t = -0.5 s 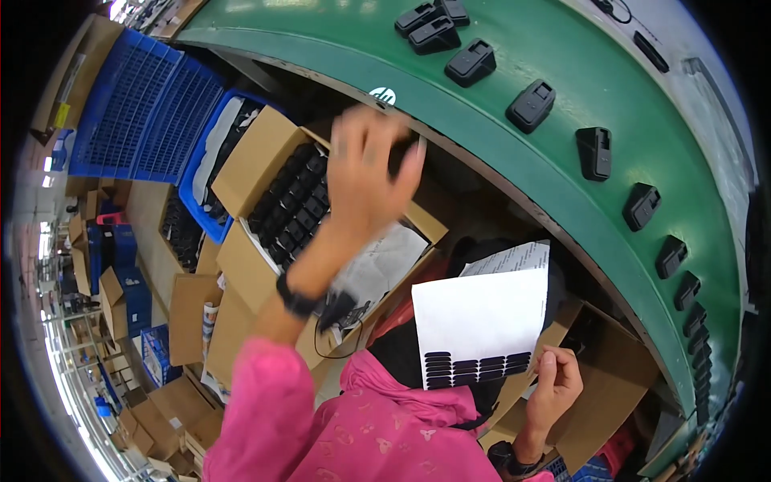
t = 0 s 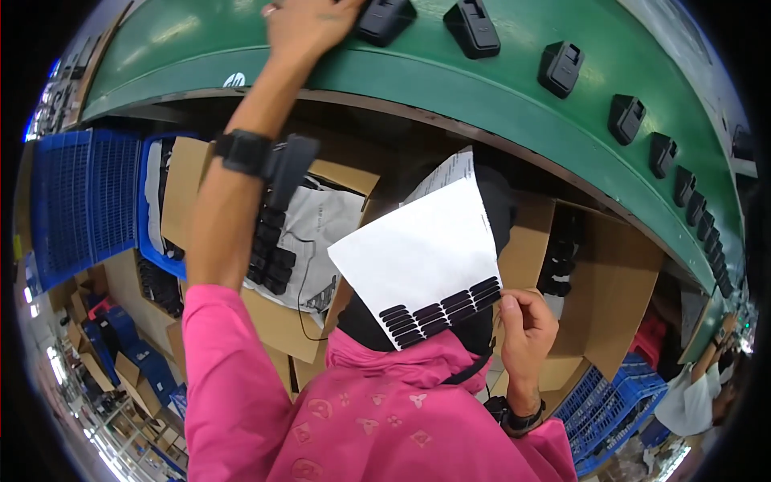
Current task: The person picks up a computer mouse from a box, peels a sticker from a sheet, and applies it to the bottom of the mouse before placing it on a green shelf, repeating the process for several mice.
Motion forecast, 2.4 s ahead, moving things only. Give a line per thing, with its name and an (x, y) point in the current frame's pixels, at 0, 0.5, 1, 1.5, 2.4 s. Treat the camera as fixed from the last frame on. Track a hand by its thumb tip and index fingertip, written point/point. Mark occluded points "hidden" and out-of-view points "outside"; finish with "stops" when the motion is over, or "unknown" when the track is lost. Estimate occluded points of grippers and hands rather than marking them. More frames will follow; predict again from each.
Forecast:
black mouse with grey underside: hidden outside outside (432, 375) (493, 326)
left hand: outside outside outside (429, 426)/(447, 352) (495, 351)/(503, 299)
right hand: (509, 298)/(507, 295) (502, 302)/(510, 284) (482, 297)/(498, 276) (477, 299)/(493, 282) (520, 343)/(528, 340)

